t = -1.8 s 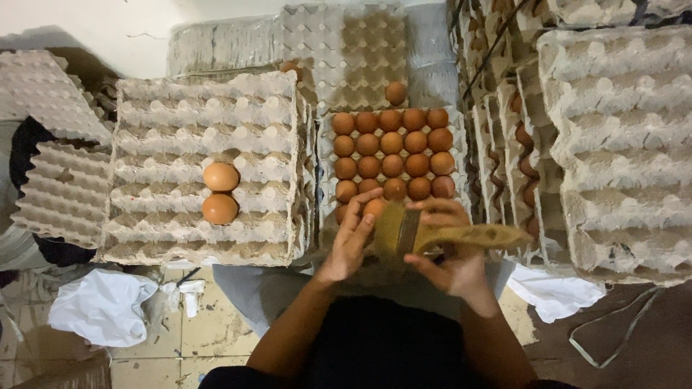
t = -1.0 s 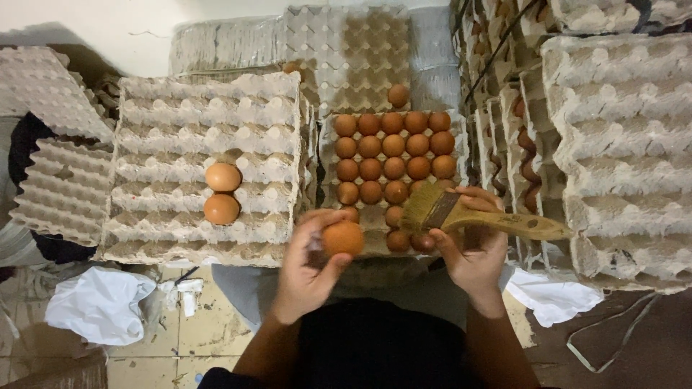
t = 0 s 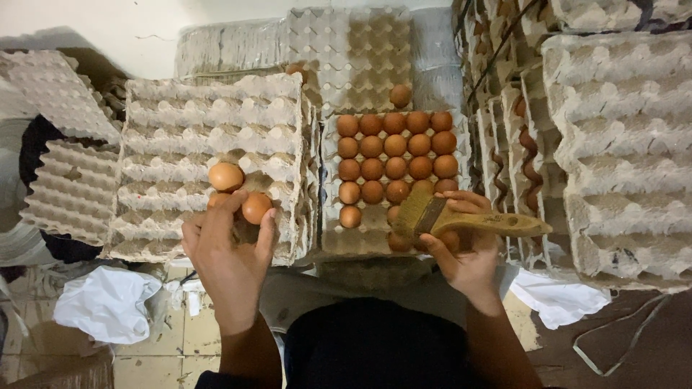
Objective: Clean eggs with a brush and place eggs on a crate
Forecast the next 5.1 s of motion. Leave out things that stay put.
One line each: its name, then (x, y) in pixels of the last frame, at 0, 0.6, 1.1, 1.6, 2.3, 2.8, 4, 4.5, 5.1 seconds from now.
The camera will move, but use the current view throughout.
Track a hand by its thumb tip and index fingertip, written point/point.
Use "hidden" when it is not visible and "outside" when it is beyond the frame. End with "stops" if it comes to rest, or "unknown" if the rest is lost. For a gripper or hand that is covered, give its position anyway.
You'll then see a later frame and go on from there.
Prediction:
wooden-handled brush: (460, 220) (462, 217) (468, 219) (468, 219) (456, 231) (461, 211) (458, 227) (441, 230) (435, 229)
brown egg: (350, 216) (351, 213) (352, 211) (365, 209) (382, 216) (386, 222) (378, 219) (375, 215) (374, 212)
left hand: (275, 212)/(245, 194) (357, 241)/(368, 219) (351, 220)/(352, 207) (350, 201)/(373, 195) (385, 232)/(387, 200) (390, 231)/(390, 208) (385, 228)/(384, 198) (366, 210)/(383, 196) (373, 209)/(386, 190)
right hand: (420, 232)/(452, 207) (423, 228)/(456, 202) (424, 229)/(457, 204) (425, 228)/(460, 204) (408, 254)/(438, 219) (424, 220)/(459, 196) (407, 244)/(446, 211) (394, 246)/(419, 220) (397, 242)/(422, 211)

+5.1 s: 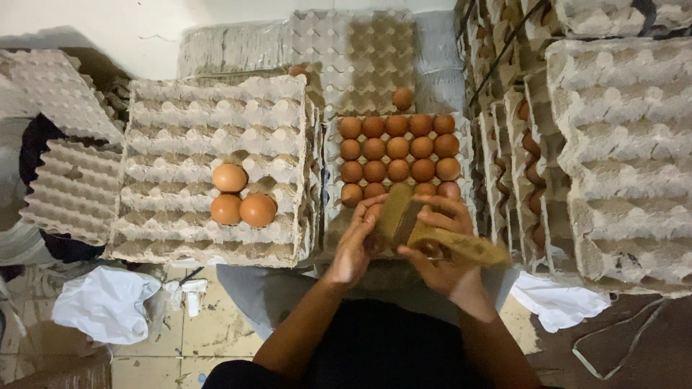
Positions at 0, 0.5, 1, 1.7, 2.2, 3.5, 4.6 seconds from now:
wooden-handled brush: (435, 232) (447, 226) (462, 219) (437, 223) (444, 233) (449, 222) (475, 214)
brown egg: (374, 214) (381, 215) (383, 222) (377, 222) (372, 222) (252, 248) (255, 246)
left hand: (373, 211)/(386, 192) (374, 213)/(394, 194) (384, 237)/(383, 203) (382, 234)/(385, 215) (372, 233)/(369, 205) (264, 255)/(242, 243) (402, 264)/(406, 241)
right hand: (397, 244)/(422, 214) (407, 237)/(436, 211) (431, 236)/(454, 206) (397, 241)/(428, 206) (404, 257)/(432, 220) (416, 237)/(436, 208) (442, 223)/(474, 205)

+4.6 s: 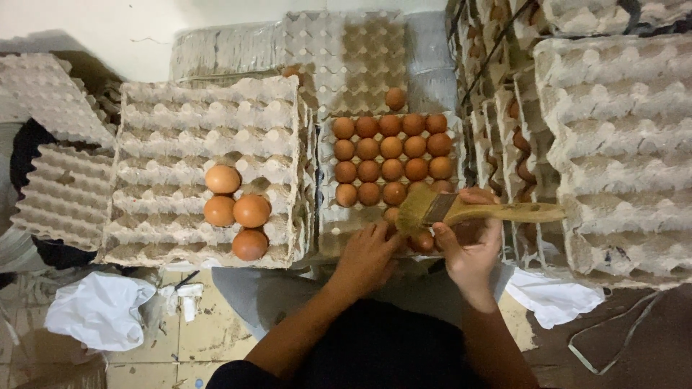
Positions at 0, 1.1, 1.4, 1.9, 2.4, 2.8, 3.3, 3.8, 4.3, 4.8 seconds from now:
wooden-handled brush: (468, 211) (465, 210) (453, 219) (453, 210) (434, 228) (423, 234) (424, 235) (416, 250) (420, 251) (440, 228)
brown egg: (396, 240) (374, 219) (376, 219) (382, 227) (373, 223) hidden hidden hidden hidden (370, 218)
left hand: (397, 262)/(401, 239) (387, 236)/(368, 205) (386, 236)/(377, 210) (391, 240)/(385, 210) (369, 222)/(382, 210) (370, 221)/(379, 211) (364, 218)/(376, 210) (362, 217)/(369, 207) (358, 212)/(371, 203) (363, 220)/(378, 211)
right hand: (436, 220)/(467, 201) (433, 220)/(463, 199) (410, 235)/(440, 208) (416, 218)/(450, 195) (401, 238)/(426, 207) (382, 255)/(407, 220) (368, 261)/(383, 221) (364, 267)/(382, 225) (367, 259)/(388, 220) (385, 236)/(411, 203)

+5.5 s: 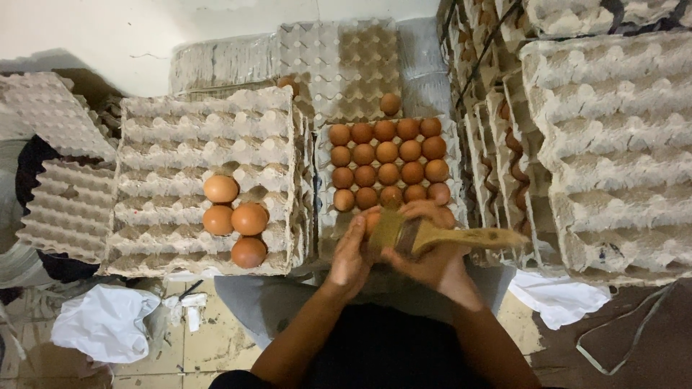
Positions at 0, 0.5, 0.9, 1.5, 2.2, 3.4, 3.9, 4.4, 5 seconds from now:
wooden-handled brush: (438, 236) (427, 253) (448, 224) (451, 221) (447, 226) (452, 227) (452, 226) (456, 218) (467, 215)
brown egg: (373, 221) (370, 218) (381, 261) (226, 253) (186, 194) stops
brown egg: (344, 200) (344, 200) (344, 200) (344, 200) (344, 200) (342, 201) (343, 202) (363, 205) (372, 213)
left hand: (361, 218)/(378, 208) (366, 223)/(374, 209) (380, 271)/(386, 241) (226, 279)/(194, 249) (191, 203)/(172, 185) (354, 225)/(349, 191) (343, 224)/(342, 196) (354, 203)/(360, 189) (385, 228)/(370, 195)
right hand: (380, 245)/(407, 214) (373, 265)/(395, 229) (396, 221)/(432, 199) (402, 232)/(428, 203) (397, 237)/(431, 201) (405, 233)/(438, 207) (408, 232)/(439, 207) (409, 231)/(446, 204) (422, 223)/(463, 202)

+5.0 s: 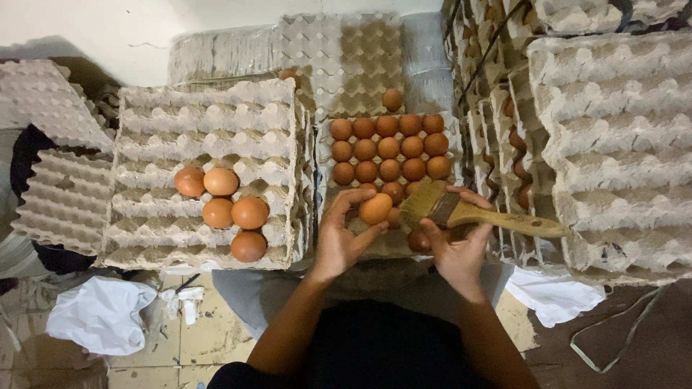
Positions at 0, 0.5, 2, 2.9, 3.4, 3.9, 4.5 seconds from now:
wooden-handled brush: (470, 212) (452, 219) (444, 214) (425, 229) (428, 235) (435, 231) (433, 246)
brown egg: (375, 209) (375, 214) (373, 224) (371, 215) (371, 214) hidden hidden
left hand: (387, 223)/(373, 190) (374, 232)/(381, 202) (372, 220)/(389, 212) (369, 216)/(381, 199) (363, 211)/(383, 196) (370, 217)/(396, 221) (374, 218)/(396, 210)
right hand: (424, 219)/(466, 199) (400, 226)/(437, 199) (398, 231)/(432, 190) (380, 240)/(407, 196) (385, 239)/(415, 205) (393, 234)/(419, 200) (386, 252)/(413, 211)

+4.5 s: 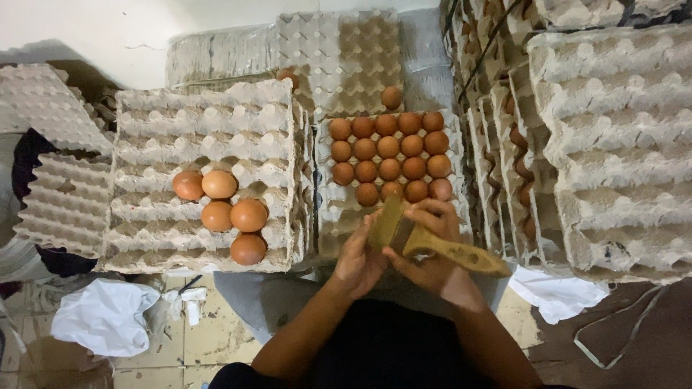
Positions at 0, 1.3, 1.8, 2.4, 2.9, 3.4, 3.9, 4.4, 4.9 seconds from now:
wooden-handled brush: (430, 242) (450, 210) (445, 216) (412, 252) (457, 233) (455, 235) (447, 232) (454, 216) (445, 209)
brown egg: hidden (375, 222) (375, 222) (369, 222) (244, 269) (181, 218) stops
left hand: (371, 216)/(394, 208) (385, 237)/(376, 212) (373, 226)/(377, 205) (362, 221)/(383, 218) (257, 294)/(217, 266) (187, 221)/(163, 211) (183, 232)/(136, 219) (372, 217)/(377, 195) (366, 209)/(367, 187)
right hand: (383, 249)/(409, 208) (399, 225)/(432, 192) (397, 224)/(422, 200) (374, 262)/(390, 217) (407, 239)/(435, 213) (405, 241)/(431, 214) (398, 238)/(430, 211) (408, 225)/(437, 193) (420, 223)/(433, 201)

